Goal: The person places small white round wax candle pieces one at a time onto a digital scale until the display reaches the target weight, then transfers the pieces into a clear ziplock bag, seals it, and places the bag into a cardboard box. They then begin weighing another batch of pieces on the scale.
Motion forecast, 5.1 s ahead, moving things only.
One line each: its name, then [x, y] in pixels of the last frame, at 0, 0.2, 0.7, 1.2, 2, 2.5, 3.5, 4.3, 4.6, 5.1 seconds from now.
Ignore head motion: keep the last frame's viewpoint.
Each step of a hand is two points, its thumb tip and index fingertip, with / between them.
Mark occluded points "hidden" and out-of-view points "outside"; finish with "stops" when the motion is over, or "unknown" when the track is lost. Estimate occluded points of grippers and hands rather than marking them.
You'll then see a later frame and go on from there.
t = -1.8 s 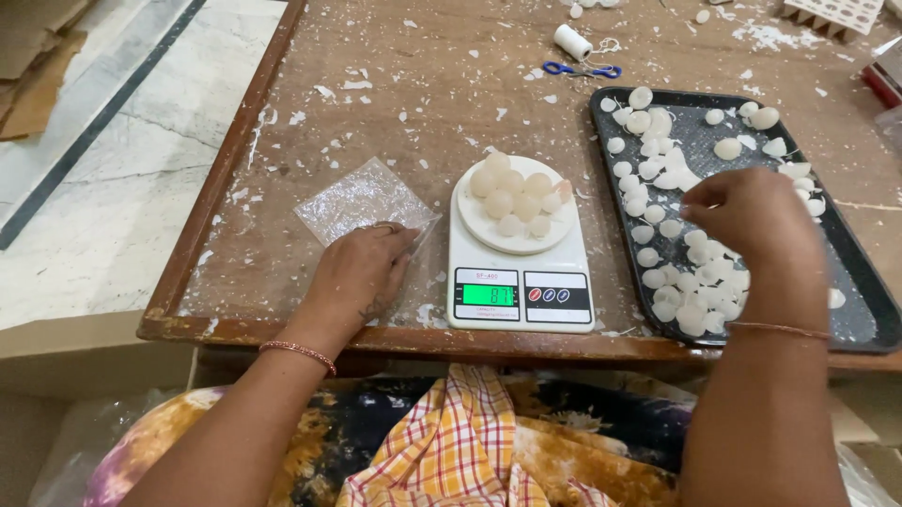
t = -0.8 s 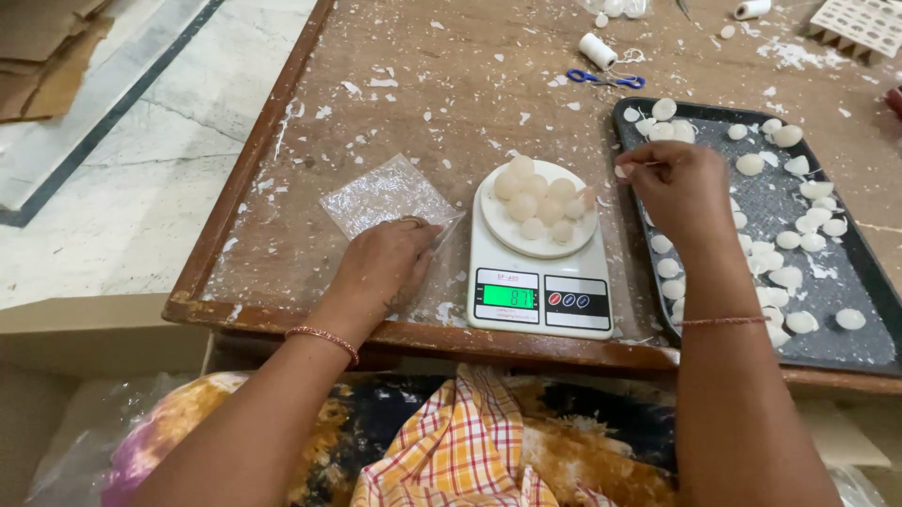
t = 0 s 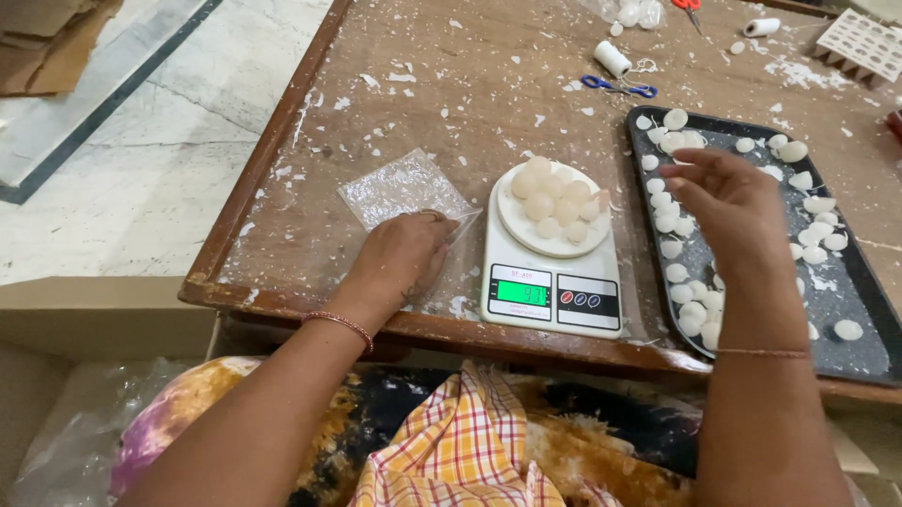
small white wax piece: hidden [683, 226] [683, 226] [688, 223] [599, 226] [608, 225] [592, 226] stops
small white wax piece: hidden hidden hidden hidden hidden hidden hidden [691, 172] [526, 219] [535, 217]
right hand: [672, 184]/[674, 157] [763, 187]/[769, 167] [700, 223]/[702, 209] [689, 229]/[695, 214] [609, 231]/[614, 215] [607, 236]/[622, 222] [695, 213]/[696, 187] [677, 186]/[687, 172] [525, 225]/[529, 205] [531, 227]/[538, 213]

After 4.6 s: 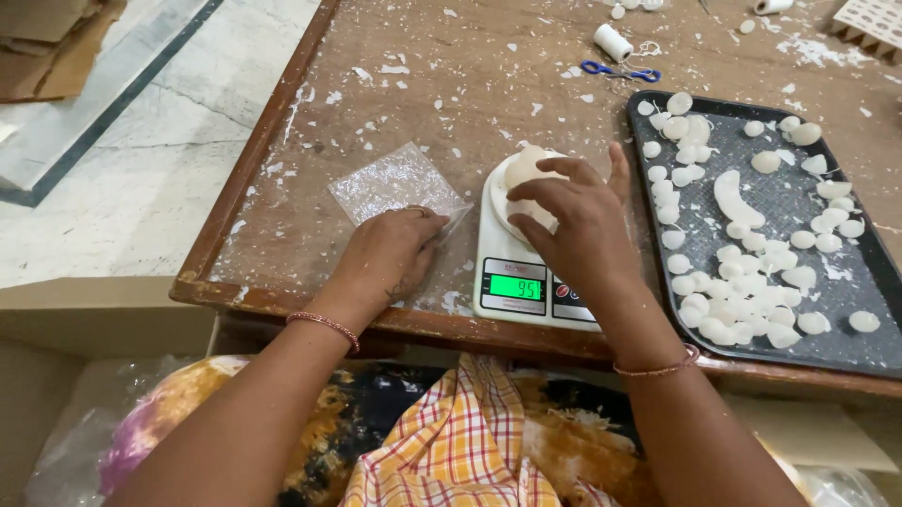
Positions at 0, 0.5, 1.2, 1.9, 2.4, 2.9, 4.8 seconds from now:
left hand: [430, 243]/[444, 220] [430, 244]/[446, 221] [431, 242]/[446, 223] [431, 238]/[447, 215] [435, 239]/[447, 214] [434, 243]/[444, 220] [459, 243]/[468, 220]
right hand: [517, 218]/[520, 197] [524, 220]/[531, 205] [701, 130]/[705, 130] [781, 139]/[776, 128] [763, 151]/[758, 140] [859, 305]/[816, 299] unknown

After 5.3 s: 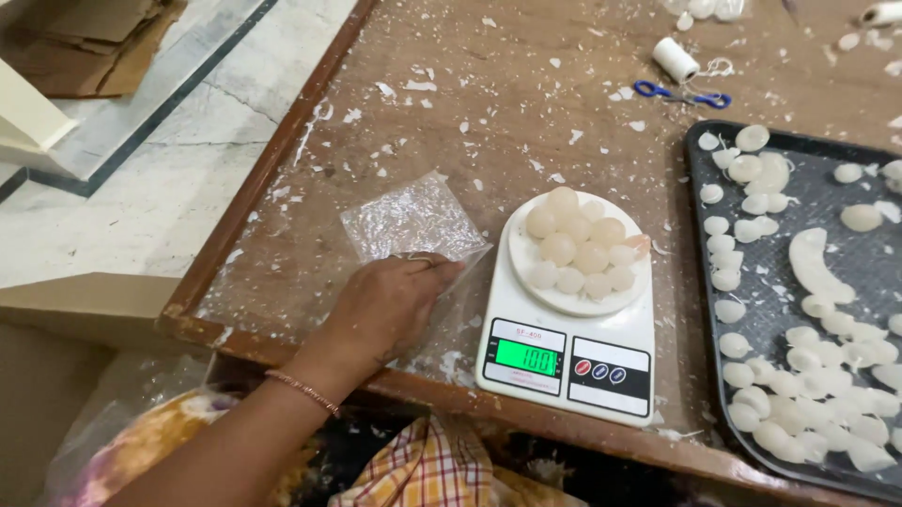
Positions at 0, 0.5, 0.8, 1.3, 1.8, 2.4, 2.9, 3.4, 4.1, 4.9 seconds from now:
clear ziplock bag: [414, 234] [414, 234] [414, 234] [421, 231] [421, 222] [457, 245] [446, 257] [449, 254] [454, 254] [466, 266]
small white wax piece: [543, 275] [543, 275] [543, 275] [543, 275] [546, 282] [458, 303] hidden hidden hidden hidden
left hand: [436, 288]/[460, 266] [409, 293]/[426, 272] [406, 296]/[423, 278] [434, 268]/[441, 230] [436, 274]/[444, 225] [439, 306]/[462, 245] [415, 293]/[448, 244] [422, 298]/[457, 251] [447, 311]/[463, 240] [457, 317]/[457, 244]

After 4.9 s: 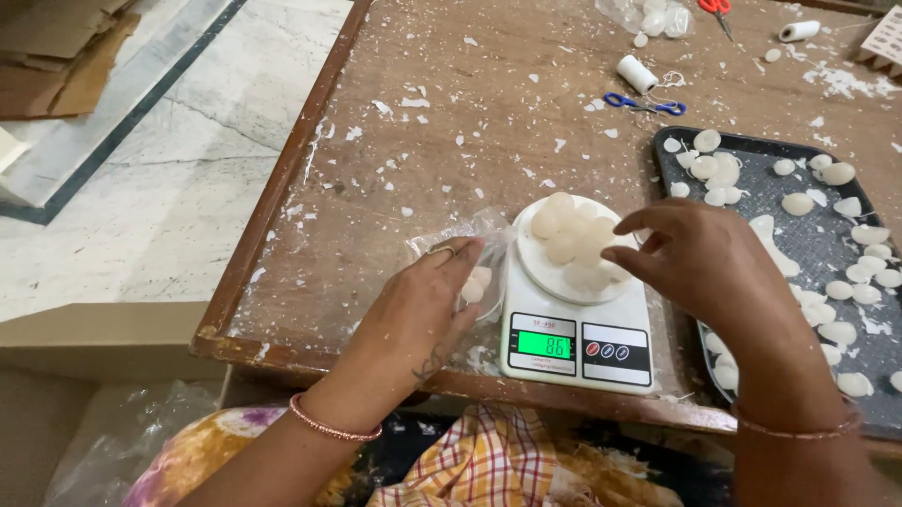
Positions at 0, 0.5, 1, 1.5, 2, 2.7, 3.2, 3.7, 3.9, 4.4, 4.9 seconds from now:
clear ziplock bag: [465, 262] [435, 235] [480, 275] [486, 282] [484, 280] [483, 282] [482, 286] [484, 285] [485, 298] [474, 286] [478, 292]
large cream wax piece: [602, 231] [602, 231] [602, 231] hidden hidden [609, 243] [518, 293] hidden hidden hidden hidden
left hand: [475, 306]/[471, 240] [419, 271]/[416, 203] [467, 321]/[484, 242] [467, 315]/[475, 246] [468, 314]/[472, 246] [474, 320]/[473, 245] [471, 326]/[480, 242] [460, 312]/[476, 221] [456, 326]/[480, 231] [444, 309]/[462, 274] [449, 313]/[463, 251]
right hand: [598, 254]/[610, 231] [597, 294]/[609, 269] [494, 328]/[492, 290] [591, 233]/[593, 215] [594, 271]/[601, 241] [610, 268]/[611, 228] [527, 322]/[518, 276] [497, 300]/[497, 238] [478, 326]/[482, 251] [530, 270]/[536, 250] [566, 280]/[586, 258]

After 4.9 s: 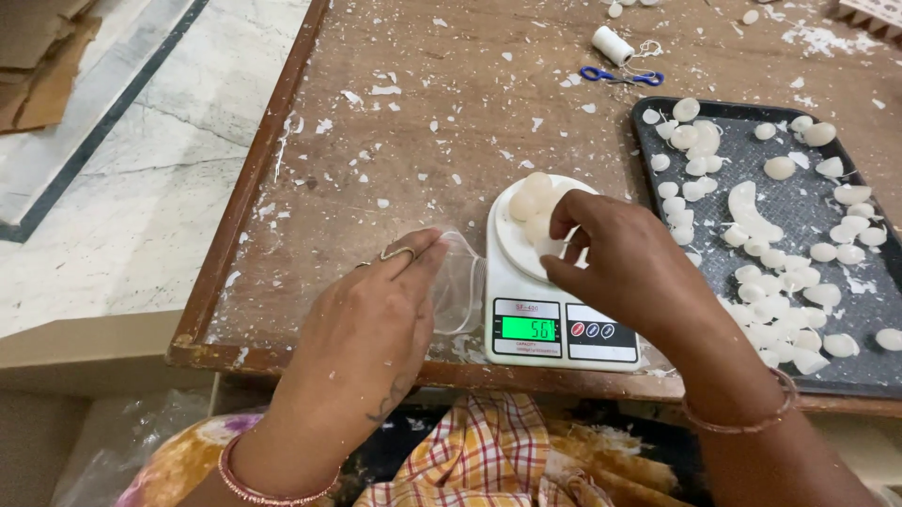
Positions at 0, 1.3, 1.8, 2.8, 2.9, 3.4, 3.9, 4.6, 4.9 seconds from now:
large cream wax piece: hidden [564, 220] [558, 222] [546, 227] [550, 227] [467, 268] hidden hidden hidden
large cream wax piece: [523, 206] [523, 206] [523, 206] [523, 206] [523, 206] [523, 206] [531, 209] [449, 301] [451, 304]
left hand: [423, 308]/[434, 244] [419, 311]/[436, 245] [426, 315]/[439, 242] [426, 315]/[441, 238] [427, 315]/[441, 238] [427, 316]/[441, 239] [428, 320]/[439, 243] stops
right hand: [544, 266]/[564, 243] [571, 235]/[561, 204] [554, 249]/[537, 210] [532, 239]/[564, 209] [537, 237]/[565, 208] [470, 292]/[472, 278] [538, 227]/[512, 204] [507, 234]/[509, 203] [533, 222]/[529, 182]

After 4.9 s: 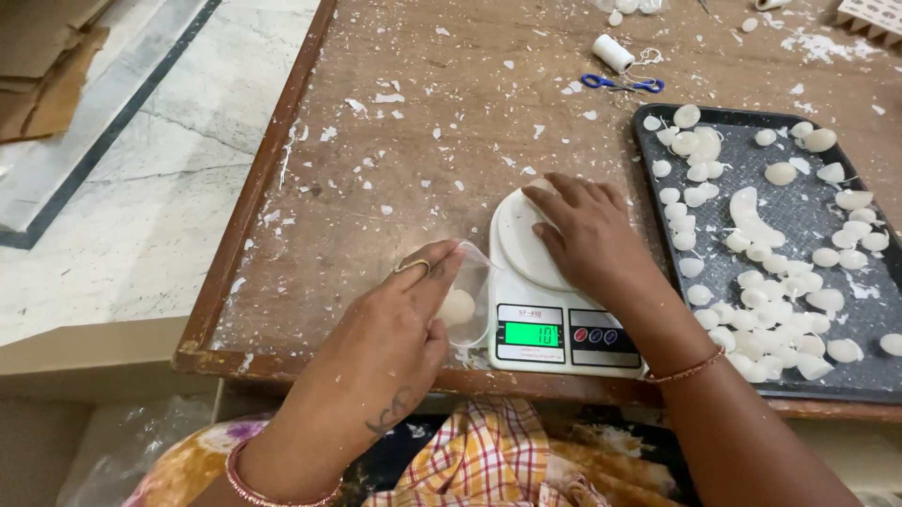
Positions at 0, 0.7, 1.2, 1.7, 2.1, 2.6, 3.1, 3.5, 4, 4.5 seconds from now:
clear ziplock bag: [461, 296] [455, 294] [448, 293] [425, 311] [429, 308] [429, 314] [437, 312] [445, 314] [454, 315] [461, 320]
large cream wax piece: [537, 190] [464, 301] hidden hidden hidden hidden hidden hidden hidden hidden
left hand: [436, 327]/[451, 247] [426, 329]/[442, 241] [417, 318]/[443, 245] [399, 262]/[387, 191] [408, 298]/[406, 258] [399, 280]/[402, 261] [439, 275]/[434, 266] [453, 281]/[444, 270] [477, 268]/[475, 268] [480, 276]/[474, 276]
right hand: [535, 225]/[531, 187] [471, 331]/[473, 289] [451, 327]/[460, 284] [481, 294]/[483, 289] [498, 274]/[497, 247] [508, 273]/[517, 266] [502, 275]/[512, 266] [498, 272]/[512, 269] [494, 274]/[504, 271] [501, 279]/[508, 271]

